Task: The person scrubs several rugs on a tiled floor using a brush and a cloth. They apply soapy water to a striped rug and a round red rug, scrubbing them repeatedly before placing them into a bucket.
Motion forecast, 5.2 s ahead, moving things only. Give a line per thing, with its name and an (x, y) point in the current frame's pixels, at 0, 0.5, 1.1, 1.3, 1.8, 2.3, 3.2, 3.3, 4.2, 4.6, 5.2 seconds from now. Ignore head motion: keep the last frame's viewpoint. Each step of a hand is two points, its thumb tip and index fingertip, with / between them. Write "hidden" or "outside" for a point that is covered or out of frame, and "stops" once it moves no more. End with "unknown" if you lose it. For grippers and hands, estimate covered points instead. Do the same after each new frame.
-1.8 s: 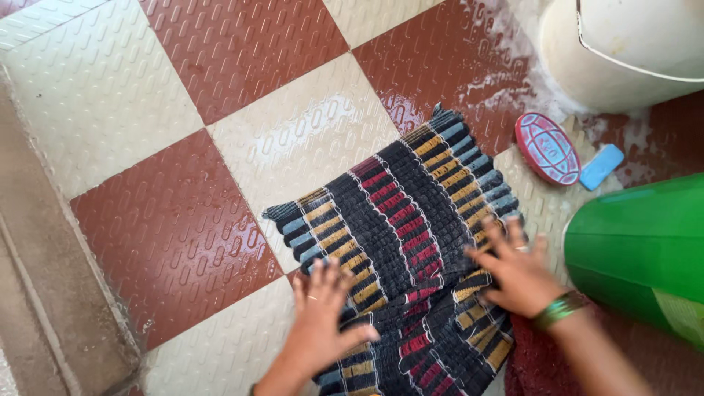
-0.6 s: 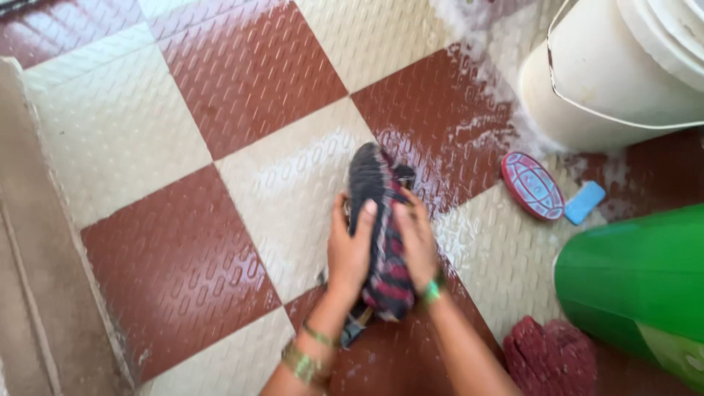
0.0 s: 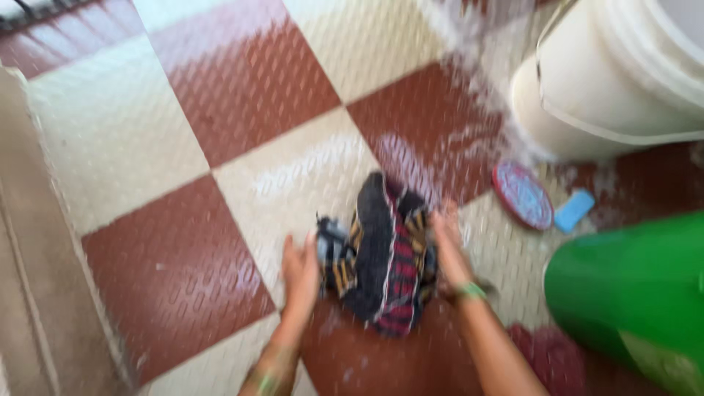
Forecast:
dark striped rug: (382, 253) (380, 290) (389, 283) (388, 280) (391, 267) (392, 251) (478, 345) (514, 360) (537, 358) stops
round red braided rug: (552, 359) (552, 359) (552, 359) (552, 359) (552, 359) (525, 378) (372, 189) (351, 217) (426, 291) (378, 168) (360, 197)
left hand: (319, 231)/(302, 230) (375, 305)/(360, 268) (374, 241)/(369, 230) (377, 238)/(374, 230) (380, 254)/(359, 238) (374, 309)/(343, 245) outside/(514, 351) outside/(523, 360) (379, 251)/(388, 222) (356, 263)/(365, 232) (394, 270)/(392, 238)
right hand: (424, 222)/(432, 206) (380, 308)/(397, 271) (391, 246)/(398, 244) (393, 242)/(400, 240) (416, 274)/(433, 250) (506, 389)/(510, 331) (384, 186)/(442, 83) (388, 193)/(391, 141) (482, 229)/(436, 190) (521, 148)/(508, 139) (673, 281)/(665, 286)

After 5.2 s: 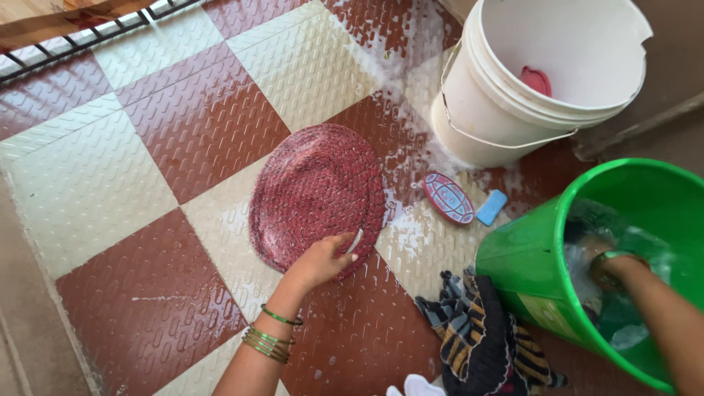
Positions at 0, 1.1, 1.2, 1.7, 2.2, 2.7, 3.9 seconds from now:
oval red and blue scrub brush: (448, 198) (448, 198) (448, 198) (448, 198) (448, 198) (448, 198) (344, 243)
left hand: (352, 255)/(349, 230) (342, 209)/(350, 206) (341, 209)/(348, 206) (343, 215)/(349, 205) (310, 235)/(310, 222) (297, 247)/(293, 233) (355, 319)/(347, 283)
right hand: (577, 236)/(575, 243) (592, 209)/(587, 222) (597, 191)/(587, 204) (419, 239)/(421, 227) (373, 318)/(350, 283) (236, 276)/(205, 228) (346, 248)/(338, 233)

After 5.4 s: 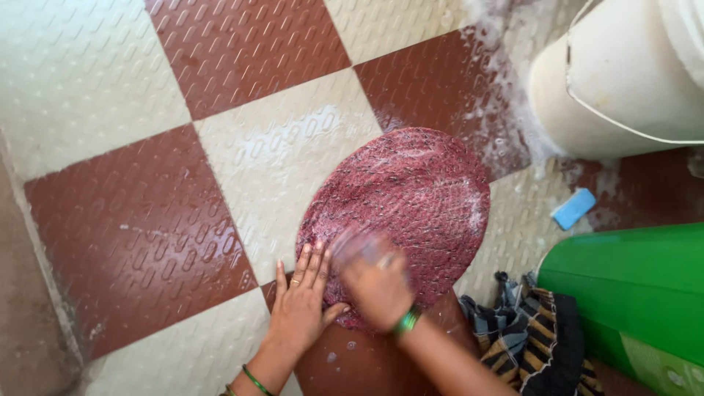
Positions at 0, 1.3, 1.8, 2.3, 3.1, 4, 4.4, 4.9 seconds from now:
oval red and blue scrub brush: (361, 251) (390, 272) (471, 196) (471, 218) (455, 173) (394, 182) (423, 155) (394, 193)
left hand: (344, 308)/(326, 250) (341, 320)/(323, 263) (341, 321)/(322, 265) (339, 329)/(321, 273) (330, 332)/(323, 283) (324, 339)/(323, 294) stops
right hand: (377, 257)/(375, 235) (383, 281)/(379, 258) (438, 232)/(441, 211) (438, 240)/(452, 215) (415, 200)/(424, 178) (380, 200)/(387, 185) (392, 169)/(395, 151) (378, 204)/(387, 177)

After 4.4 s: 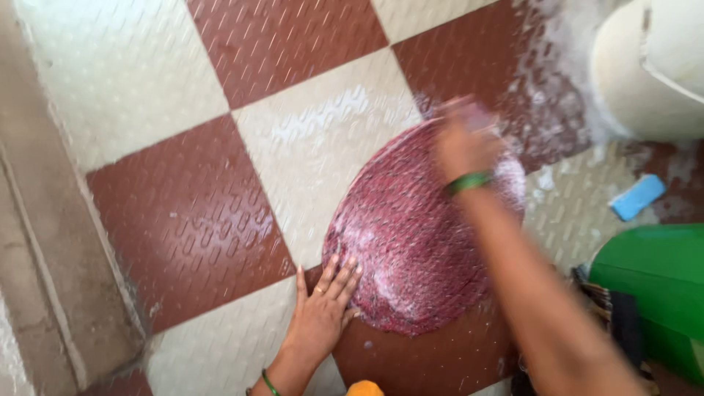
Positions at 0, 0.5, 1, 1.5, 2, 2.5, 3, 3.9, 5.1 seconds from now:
round red braided rug: (421, 223) (421, 223) (421, 223) (421, 223) (421, 223) (421, 223) (421, 223) (487, 169) (399, 141)
oval red and blue scrub brush: (468, 121) (433, 163) (417, 227) (382, 282) (411, 277) (357, 272) (595, 171) (648, 290) (596, 184)
left hand: (358, 309)/(358, 267) (360, 308)/(359, 266) (364, 305)/(358, 260) (360, 302)/(357, 258) (358, 296)/(359, 252) (324, 224)/(313, 187) (385, 263)/(381, 215) (356, 73)/(367, 56) (389, 282)/(394, 236)
right hand: (431, 137)/(436, 117) (415, 174)/(426, 146) (415, 234)/(409, 208) (394, 280)/(385, 252) (423, 276)/(410, 249) (367, 292)/(342, 264) (550, 176)/(570, 147) (629, 124)/(632, 105) (551, 189)/(615, 160)

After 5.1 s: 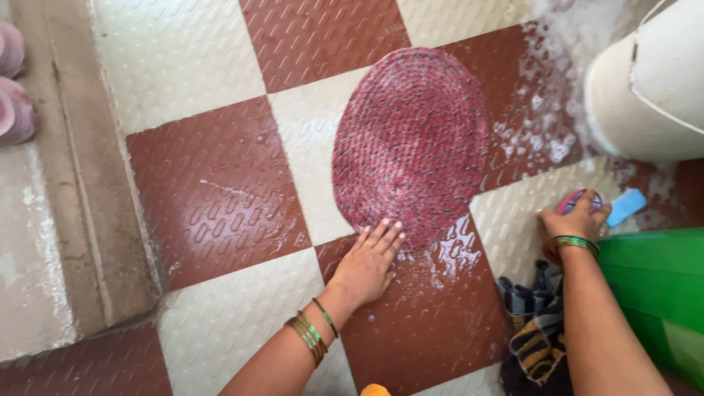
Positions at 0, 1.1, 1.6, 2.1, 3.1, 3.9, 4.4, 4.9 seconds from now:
round red braided rug: (410, 148) (399, 181) stops
oval red and blue scrub brush: (579, 206) (433, 181) (424, 176) (427, 178) (458, 147) (439, 114) (333, 180) (343, 164)
left hand: (393, 274)/(401, 232) (274, 310)/(286, 291) unknown
right hand: (540, 209)/(594, 187) (413, 205)/(411, 171) (410, 205)/(405, 171) (412, 206)/(407, 174) (428, 187)/(428, 163) (418, 143)/(421, 123) (352, 198)/(348, 174) (364, 178)/(363, 160)

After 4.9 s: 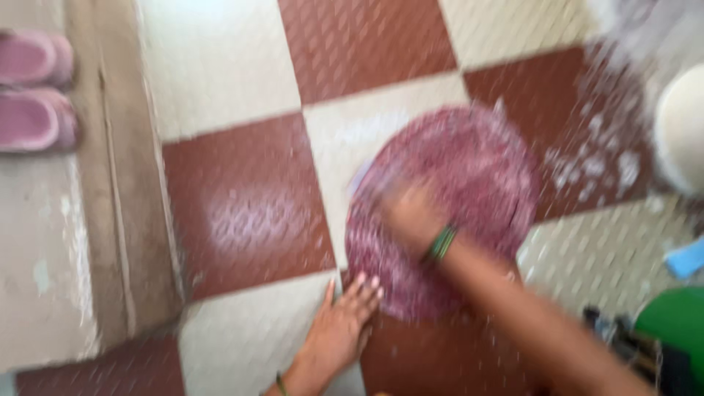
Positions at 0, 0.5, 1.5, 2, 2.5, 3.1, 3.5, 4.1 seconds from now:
oval red and blue scrub brush: (380, 185) (403, 167) (459, 246) (456, 250) (486, 197) (530, 166) (461, 195) (512, 148)
left hand: (367, 334)/(378, 295) (369, 333)/(380, 296) (366, 329)/(380, 293) (356, 334)/(380, 300) stops
right hand: (401, 201)/(401, 182) (416, 183)/(423, 165) (460, 271)/(448, 240) (462, 272)/(441, 239) (475, 223)/(473, 202) (499, 189)/(498, 163) (457, 216)/(466, 190) (484, 178)/(502, 147)

